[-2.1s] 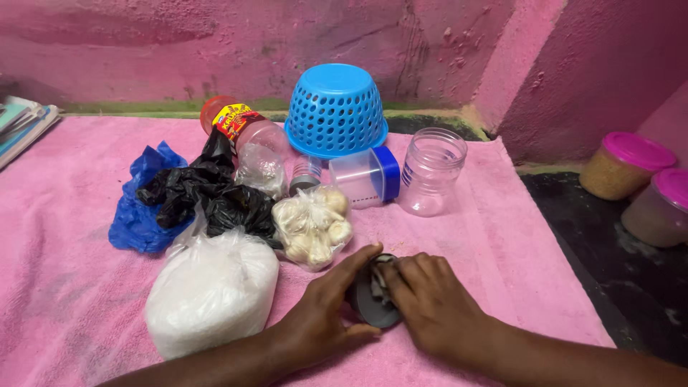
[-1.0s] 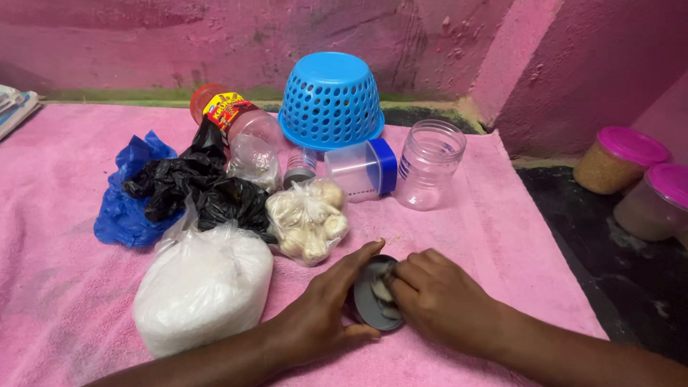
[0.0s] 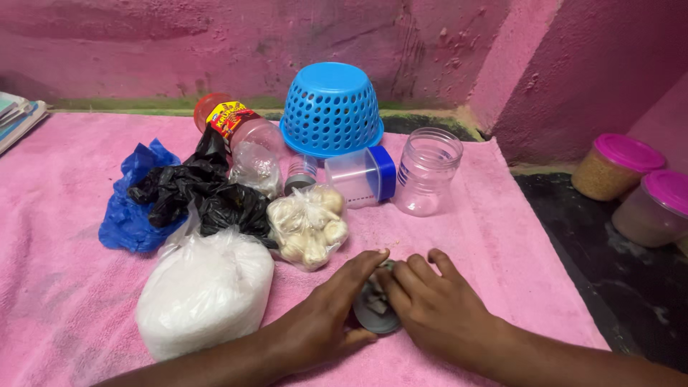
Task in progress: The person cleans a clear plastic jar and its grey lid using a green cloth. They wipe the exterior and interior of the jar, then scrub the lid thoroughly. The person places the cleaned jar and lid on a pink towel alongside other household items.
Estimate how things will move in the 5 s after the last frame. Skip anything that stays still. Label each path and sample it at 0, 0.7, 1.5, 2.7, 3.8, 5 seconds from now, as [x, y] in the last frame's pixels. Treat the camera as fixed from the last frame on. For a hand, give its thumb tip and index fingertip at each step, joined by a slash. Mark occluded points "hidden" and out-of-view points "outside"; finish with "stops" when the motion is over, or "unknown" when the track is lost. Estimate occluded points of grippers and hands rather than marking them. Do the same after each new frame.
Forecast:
grey plastic jar lid: [376, 300] [377, 287] [362, 277] [360, 275] hidden [367, 293]
green cloth: [377, 292] [392, 302] [371, 290] [374, 280] [373, 271] [367, 259]
left hand: [377, 343]/[381, 254] [379, 333]/[369, 279] [340, 259]/[354, 267] [353, 272]/[364, 280] [370, 310]/[382, 294] [373, 327]/[381, 286]
right hand: [402, 307]/[383, 270] [394, 306]/[388, 310] [384, 309]/[368, 285] [380, 322]/[367, 305] [384, 330]/[377, 300] [390, 297]/[375, 276]

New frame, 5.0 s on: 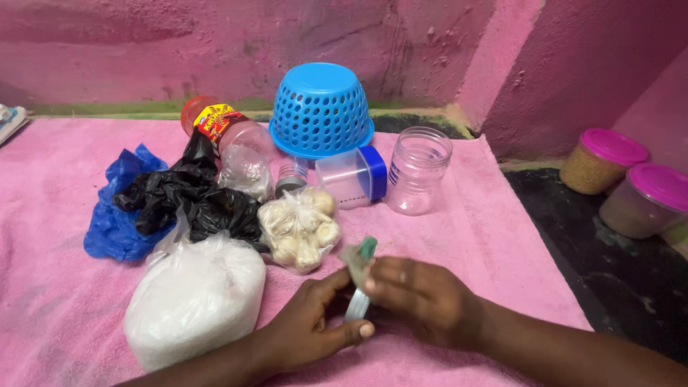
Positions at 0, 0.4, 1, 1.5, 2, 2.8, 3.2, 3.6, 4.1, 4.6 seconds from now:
grey plastic jar lid: [360, 296] [367, 280] [354, 278] [359, 295] [365, 277] [366, 285] [358, 295] [361, 291] [364, 278] [365, 284]
green cloth: [360, 261] [378, 256] [355, 249] [353, 263] [376, 264] [360, 252] [353, 268] [357, 255] [374, 262] [364, 253]
left hand: [367, 330]/[374, 288] [363, 317]/[376, 282] [362, 302]/[372, 285] [370, 324]/[373, 292] [364, 316]/[373, 254] [362, 328]/[372, 277] [368, 323]/[373, 292] [369, 325]/[373, 285] [368, 320]/[374, 289] [368, 321]/[371, 279]
right hand: [383, 299]/[368, 278] [399, 265]/[380, 240] [390, 284]/[363, 264] [385, 299]/[365, 275] [391, 266]/[372, 237] [396, 274]/[371, 240] [376, 301]/[362, 278] [390, 286]/[367, 259] [393, 272]/[370, 237] [395, 273]/[368, 248]

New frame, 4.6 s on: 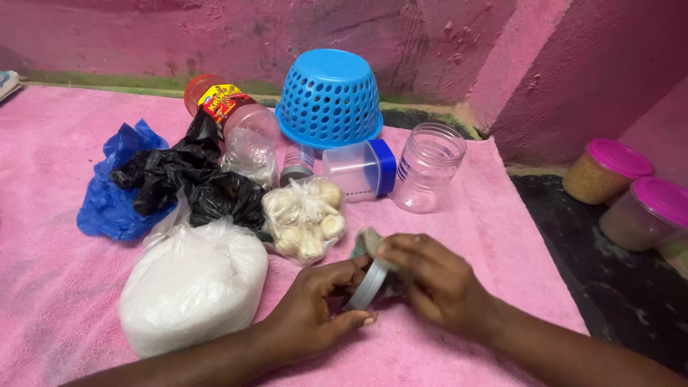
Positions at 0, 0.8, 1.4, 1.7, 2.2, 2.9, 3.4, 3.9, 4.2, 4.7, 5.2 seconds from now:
green cloth: [373, 252] [395, 274] [398, 282] [379, 302] [383, 294] [398, 289] [400, 266] [396, 270] [387, 312] [385, 302] [384, 292]
left hand: [372, 321]/[377, 278] [372, 302]/[373, 273] [364, 292]/[373, 261] [365, 300]/[376, 261] [363, 294]/[370, 262] [365, 294]/[371, 263] [368, 300]/[378, 257] [366, 295]/[376, 260] [367, 295]/[375, 262] stops
right hand: [403, 273]/[379, 246] [405, 263]/[384, 232] [406, 265]/[402, 245] [377, 323]/[365, 291] [387, 309]/[374, 281] [397, 299]/[389, 269] [402, 278]/[391, 244] [400, 279]/[385, 246] [384, 317]/[372, 291] [387, 309]/[370, 277] [392, 299]/[370, 260]

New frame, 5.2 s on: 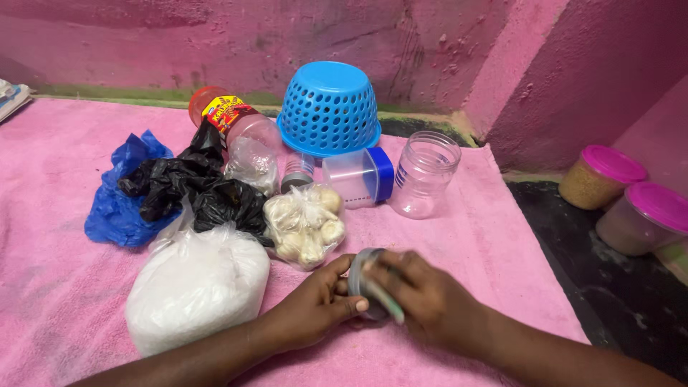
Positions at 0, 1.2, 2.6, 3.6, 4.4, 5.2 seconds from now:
grey plastic jar lid: [370, 284] [367, 282] [367, 266] [373, 277] [376, 280] [374, 273]
green cloth: [382, 293] [384, 291] [382, 314] [397, 256] [400, 262] [364, 300]
left hand: [365, 303]/[375, 269] [364, 301]/[373, 268] [365, 302]/[366, 263] [366, 320]/[372, 289] [367, 316]/[359, 309] [375, 341]/[383, 300]
right hand: [389, 301]/[368, 263] [380, 303]/[365, 271] [391, 325]/[372, 300] [404, 259]/[396, 244] [405, 261]/[393, 244] [381, 327]/[369, 308]

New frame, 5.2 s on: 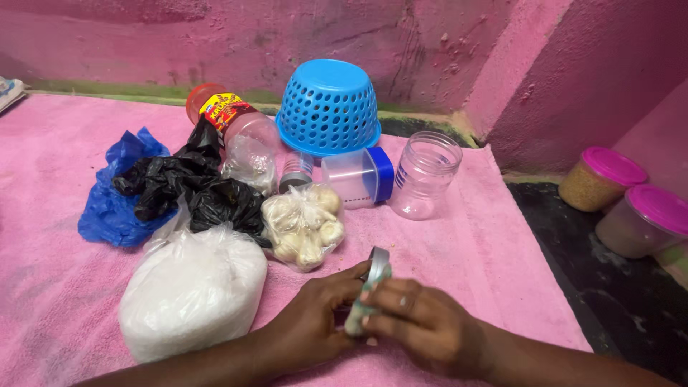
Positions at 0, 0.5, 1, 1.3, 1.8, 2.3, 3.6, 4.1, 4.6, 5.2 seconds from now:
grey plastic jar lid: [374, 276] [372, 287] [372, 277] [374, 285] [369, 287] [379, 287] [373, 293] [375, 293] [371, 275] [371, 293]
green cloth: [364, 304] [387, 265] [366, 290] [400, 269] [377, 286] [398, 256] [372, 289] [372, 285] [386, 270] [379, 298]
left hand: [375, 346]/[383, 304] [369, 333]/[389, 298] [373, 322]/[383, 294] [370, 329]/[384, 303] [372, 327]/[388, 286] [368, 330]/[388, 267] [355, 324]/[372, 297] [374, 336]/[377, 252] [364, 317]/[360, 233] [365, 334]/[373, 252]
right hand: [381, 332]/[369, 313] [402, 268]/[389, 246] [384, 310]/[366, 294] [401, 272]/[393, 249] [390, 300]/[377, 289] [404, 266]/[397, 246] [382, 335]/[369, 280] [380, 323]/[364, 293] [397, 299]/[385, 250] [389, 333]/[372, 268]

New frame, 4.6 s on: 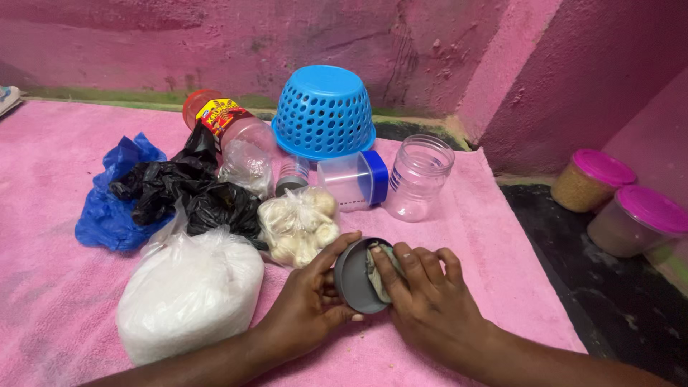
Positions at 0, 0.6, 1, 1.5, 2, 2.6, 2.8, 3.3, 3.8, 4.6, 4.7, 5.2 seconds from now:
grey plastic jar lid: [367, 276] [367, 294] [367, 287] [374, 317] [367, 283] [372, 307] [376, 308] [369, 281] [370, 289] [367, 293] [369, 294] [371, 282]
green cloth: [382, 271] [375, 298] [386, 313] [377, 315] [375, 309] [381, 314] [384, 330] [384, 291] [384, 285] [369, 304] [365, 319] [387, 279]
left hand: [360, 318]/[356, 235] [361, 334]/[369, 253] [364, 329]/[369, 252] [365, 357]/[382, 275] [364, 330]/[365, 247] [375, 353]/[374, 264] [375, 358]/[382, 268] [364, 327]/[364, 244] [364, 331]/[369, 251] [362, 337]/[371, 258] [363, 336]/[370, 258] [363, 325]/[368, 248]
right hand: [393, 299]/[380, 251] [385, 333]/[368, 269] [399, 330]/[375, 310] [387, 310]/[373, 292] [389, 327]/[378, 298] [381, 317]/[373, 291] [385, 332]/[376, 308] [393, 308]/[382, 276] [389, 292]/[377, 263] [379, 321]/[362, 282] [381, 328]/[357, 289] [399, 310]/[393, 275]

